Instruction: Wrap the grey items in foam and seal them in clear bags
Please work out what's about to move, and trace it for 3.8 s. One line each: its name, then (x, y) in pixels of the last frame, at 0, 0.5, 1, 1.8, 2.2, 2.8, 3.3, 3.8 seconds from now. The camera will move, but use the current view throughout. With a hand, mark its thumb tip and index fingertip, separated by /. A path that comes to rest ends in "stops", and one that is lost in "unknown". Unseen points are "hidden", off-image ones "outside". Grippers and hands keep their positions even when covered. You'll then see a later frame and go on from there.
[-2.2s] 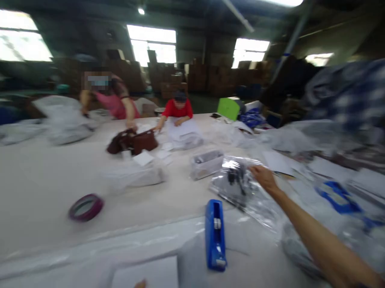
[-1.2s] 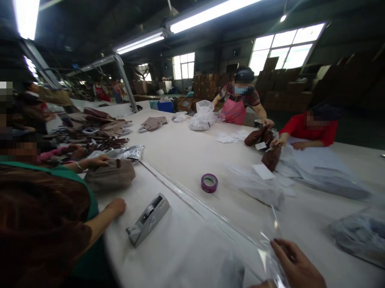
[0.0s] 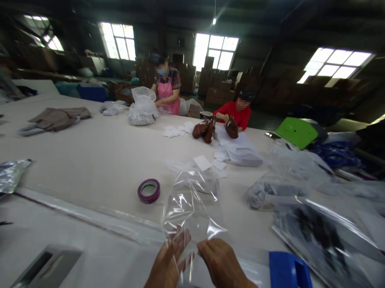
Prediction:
clear plastic bag with printed warning: (192, 216) (197, 218) (202, 220) (214, 221) (216, 222) (204, 226) (216, 219) (221, 223)

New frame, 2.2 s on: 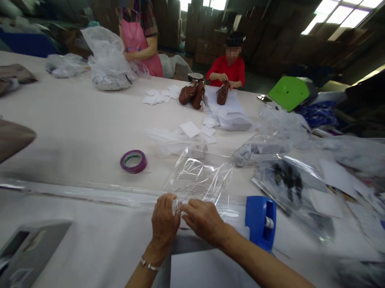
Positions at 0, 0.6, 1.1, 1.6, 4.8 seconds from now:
clear plastic bag with printed warning: (202, 182) (191, 186) (202, 180) (207, 182) (203, 250)
white paper sheet: (209, 270) (209, 270) (209, 270) (209, 270) (198, 278)
left hand: (173, 203)/(174, 197) (154, 213)/(153, 212) (170, 201)/(167, 195) (184, 201)/(179, 206) unknown
right hand: (185, 213)/(184, 213) (220, 198)/(222, 197) (230, 199)/(233, 198) (226, 199)/(230, 203) (240, 276)/(237, 264)

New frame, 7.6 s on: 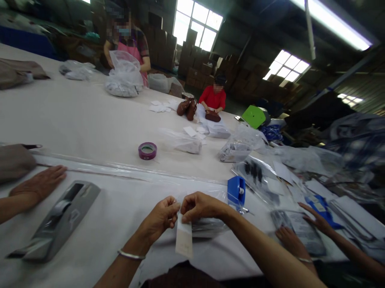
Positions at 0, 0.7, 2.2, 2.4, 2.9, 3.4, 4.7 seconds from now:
clear plastic bag with printed warning: (208, 214) (205, 214) (220, 213) (218, 214) (221, 211) (217, 217) (202, 198)
foam-wrapped grey item with tag: (206, 222) (205, 219) (219, 214) (217, 216) (221, 214) (218, 221) (202, 200)
left hand: (183, 202)/(175, 206) (179, 200)/(175, 203) (213, 228)/(211, 229) (208, 235)/(208, 237) (209, 219)/(209, 222) (208, 207)/(205, 213) (176, 183)/(173, 188)
right hand: (183, 225)/(182, 215) (191, 200)/(194, 196) (195, 194)/(195, 189) (198, 194)/(196, 189) (198, 205)/(194, 207) (193, 215)/(197, 218) (226, 221)/(221, 199)

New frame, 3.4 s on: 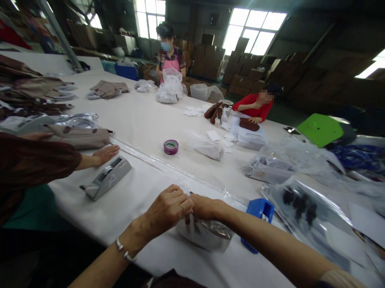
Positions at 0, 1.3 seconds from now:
clear plastic bag with printed warning: (206, 224) (190, 195)
foam-wrapped grey item with tag: (206, 229) (189, 197)
left hand: (193, 206)/(188, 211) (172, 173)/(168, 177)
right hand: (186, 213)/(189, 218) (207, 229)/(210, 205)

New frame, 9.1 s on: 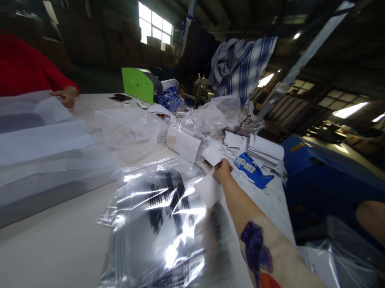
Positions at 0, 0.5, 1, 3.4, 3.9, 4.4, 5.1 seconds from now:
foam-wrapped grey item: (51, 184) (51, 184) (51, 184) (51, 184) (51, 184) (35, 204) hidden

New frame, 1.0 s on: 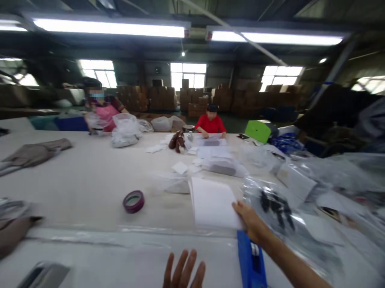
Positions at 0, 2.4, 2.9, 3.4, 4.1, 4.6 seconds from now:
stack of white paper sheets: (215, 203) hidden hidden hidden (138, 257) (138, 257)
foam-wrapped grey item: (221, 165) (221, 165) (221, 165) (222, 168) (171, 269) outside
right hand: (234, 204)/(235, 207) (206, 197)/(204, 196) (241, 174)/(246, 165) (237, 176)/(237, 177) outside (212, 285)/(207, 242)

